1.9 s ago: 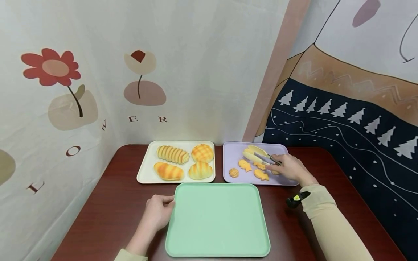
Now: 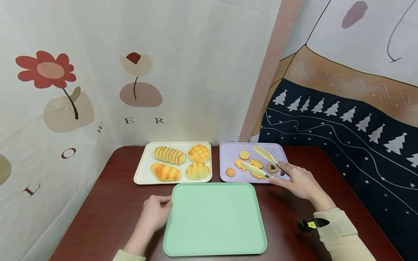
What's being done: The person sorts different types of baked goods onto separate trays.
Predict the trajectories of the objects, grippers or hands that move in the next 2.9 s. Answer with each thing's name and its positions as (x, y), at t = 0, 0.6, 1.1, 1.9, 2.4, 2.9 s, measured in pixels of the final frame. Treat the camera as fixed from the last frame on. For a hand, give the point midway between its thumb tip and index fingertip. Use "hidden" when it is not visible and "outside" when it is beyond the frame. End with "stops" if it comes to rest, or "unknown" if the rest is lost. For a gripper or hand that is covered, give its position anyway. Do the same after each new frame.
yellow-tipped metal tongs: (268, 166) (277, 183) (287, 195) (295, 209) (297, 213) (296, 214)
right hand: (269, 171) (278, 186) (286, 199) (295, 213) (297, 218) (296, 220)

